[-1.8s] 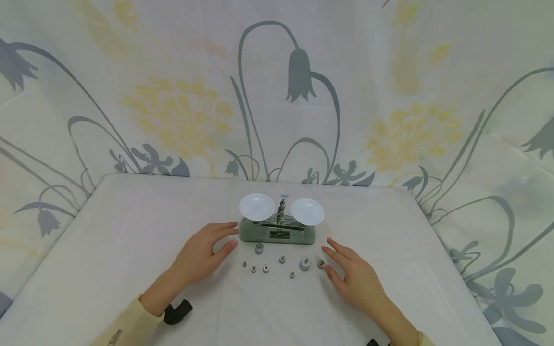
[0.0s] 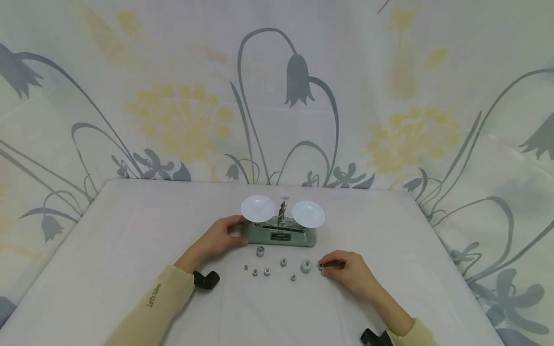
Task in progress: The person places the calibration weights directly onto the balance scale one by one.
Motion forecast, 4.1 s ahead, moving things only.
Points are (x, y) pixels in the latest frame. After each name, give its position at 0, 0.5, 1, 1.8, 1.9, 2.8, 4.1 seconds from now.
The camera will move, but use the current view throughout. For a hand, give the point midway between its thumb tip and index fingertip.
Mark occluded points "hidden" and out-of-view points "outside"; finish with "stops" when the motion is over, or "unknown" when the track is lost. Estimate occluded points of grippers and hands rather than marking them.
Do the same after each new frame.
medium silver calibration weight: (321, 267) (321, 268) (321, 267) (329, 252) (329, 250) (333, 223) (310, 205)
right hand: (321, 267) (321, 267) (322, 266) (330, 252) (331, 250) (334, 223) (312, 206)

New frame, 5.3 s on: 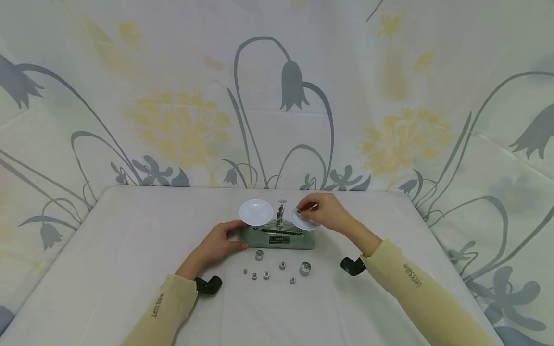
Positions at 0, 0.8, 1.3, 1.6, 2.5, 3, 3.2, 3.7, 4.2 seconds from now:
right hand: (301, 212) (311, 209) (321, 211) (330, 216) (332, 239) (326, 250) (323, 254) (313, 264) (307, 267)

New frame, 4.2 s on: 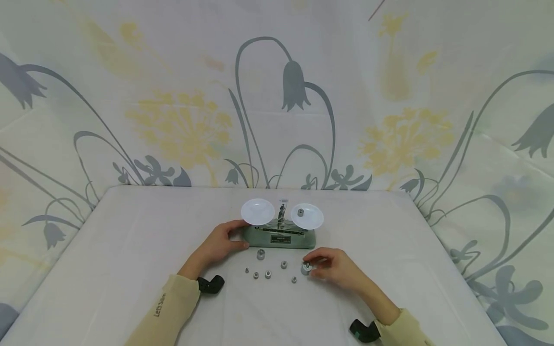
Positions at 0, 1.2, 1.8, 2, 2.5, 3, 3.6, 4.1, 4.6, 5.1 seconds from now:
large silver calibration weight: (306, 268) (306, 268) (306, 266) (306, 265) (310, 262) (318, 249) (321, 229) (316, 217) (313, 214) (308, 213)
right hand: (309, 266) (306, 267) (308, 264) (308, 263) (313, 258) (319, 248) (322, 228) (318, 216) (315, 213) (310, 211)

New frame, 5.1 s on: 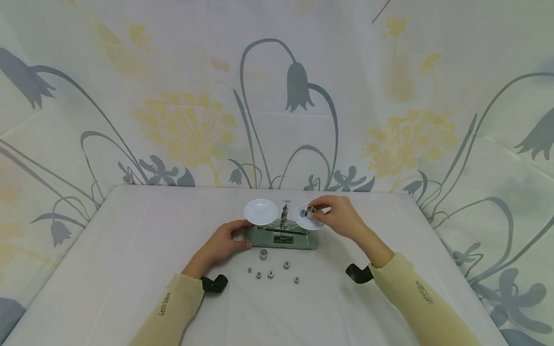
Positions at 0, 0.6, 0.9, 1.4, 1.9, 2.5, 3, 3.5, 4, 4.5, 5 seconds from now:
right hand: (312, 211) (314, 209) (319, 209) (322, 215) (315, 233) (295, 260) (288, 276) (287, 281) (291, 280) (295, 280) (301, 276)

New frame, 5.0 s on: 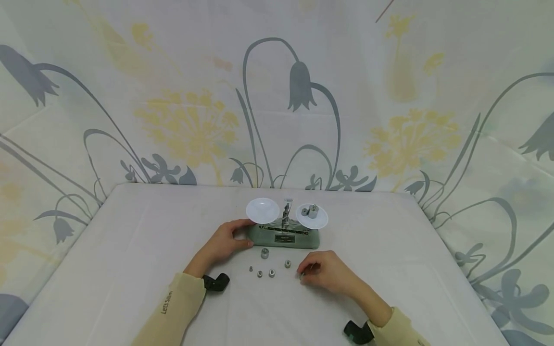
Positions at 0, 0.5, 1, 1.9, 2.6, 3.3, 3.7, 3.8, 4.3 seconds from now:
small silver calibration weight: (299, 275) (313, 258) (325, 236) (322, 218) stops
right hand: (302, 276) (315, 258) (326, 237) (324, 217) (322, 218) (323, 217) (328, 217) (329, 219) (324, 232)

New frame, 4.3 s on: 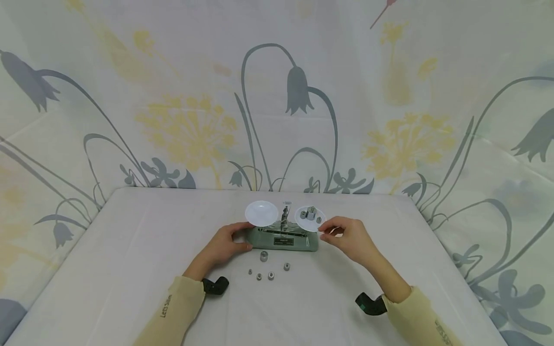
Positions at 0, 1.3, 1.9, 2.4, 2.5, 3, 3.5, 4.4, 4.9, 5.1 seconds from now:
medium silver calibration weight: (287, 266) (287, 266) (286, 267) (289, 262) (290, 260) (304, 250) (316, 228) (314, 219) (309, 220) (307, 222)
right hand: (323, 234) (290, 264) (287, 267) (291, 263) (293, 261) (304, 249) (317, 229) (316, 218) (311, 222) (309, 223)

